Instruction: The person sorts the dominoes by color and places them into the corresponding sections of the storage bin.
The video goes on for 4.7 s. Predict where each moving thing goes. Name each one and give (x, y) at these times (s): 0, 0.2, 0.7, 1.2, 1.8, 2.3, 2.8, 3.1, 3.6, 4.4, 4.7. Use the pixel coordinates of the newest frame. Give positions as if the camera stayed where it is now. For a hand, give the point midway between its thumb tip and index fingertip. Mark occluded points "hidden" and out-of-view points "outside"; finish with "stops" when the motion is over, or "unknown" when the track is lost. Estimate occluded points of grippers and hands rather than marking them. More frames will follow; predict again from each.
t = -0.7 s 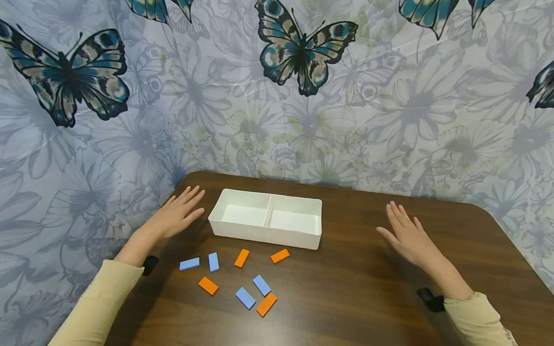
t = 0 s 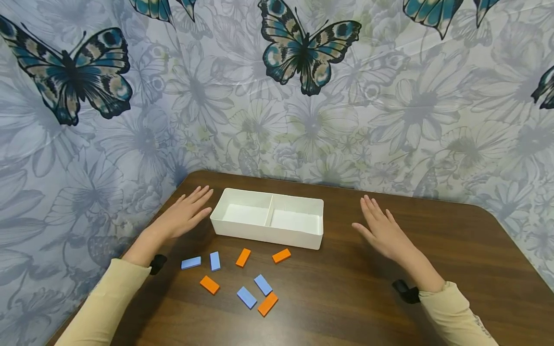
orange domino: (281, 256) (281, 256) (281, 256) (281, 256) (281, 256) (282, 255) (282, 255) (282, 254) (286, 256) (307, 216) (311, 213)
left hand: (209, 201) (211, 201) (229, 207) (263, 236) (277, 252) (281, 259) (279, 256) (279, 255) (282, 256) (304, 215) (308, 211)

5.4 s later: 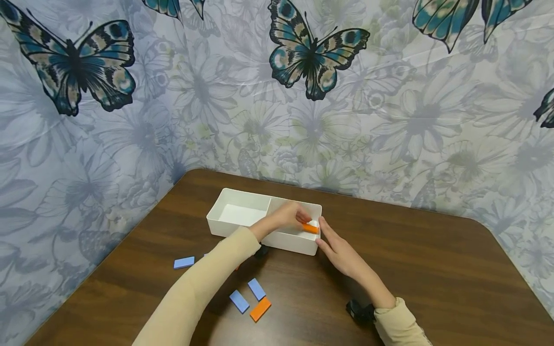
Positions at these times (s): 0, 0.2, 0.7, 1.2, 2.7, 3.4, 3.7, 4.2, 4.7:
left hand: (307, 226) (307, 228) (308, 226) (309, 223) (311, 222) (314, 216) (312, 212) (301, 207) (282, 216)

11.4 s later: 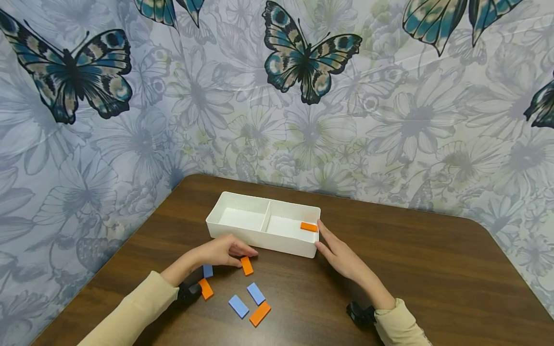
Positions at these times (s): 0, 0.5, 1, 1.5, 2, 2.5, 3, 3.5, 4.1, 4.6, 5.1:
orange domino: (247, 265) (248, 265) (250, 263) (256, 258) (280, 235) (295, 224) (304, 224) (308, 228) (309, 233) stops
left hand: (248, 263) (246, 262) (246, 263) (251, 257) (274, 234) (291, 222) (300, 223) (303, 227) stops

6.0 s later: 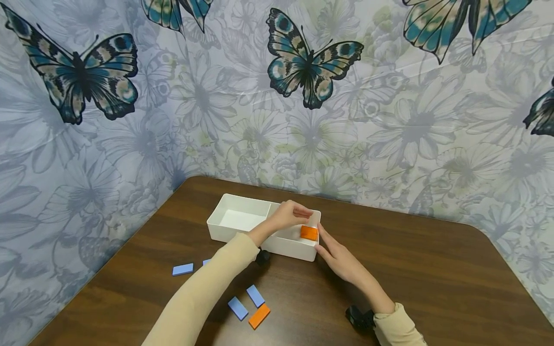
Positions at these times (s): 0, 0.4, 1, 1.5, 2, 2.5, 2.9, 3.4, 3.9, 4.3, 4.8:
left hand: (311, 218) (309, 212) (297, 231) (258, 254) (218, 272) (199, 282) (201, 284) (205, 283) (205, 284) stops

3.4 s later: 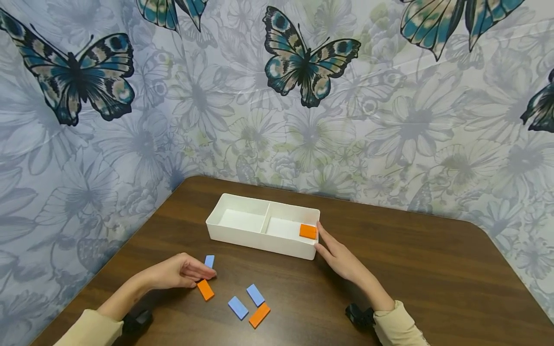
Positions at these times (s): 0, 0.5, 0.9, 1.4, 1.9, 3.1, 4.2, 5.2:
orange domino: (205, 289) (207, 292) (211, 292) (214, 288) (217, 281) (247, 233) (302, 228) (307, 238)
left hand: (204, 283) (205, 284) (207, 285) (209, 283) (210, 280) (240, 231) (296, 224) (304, 235)

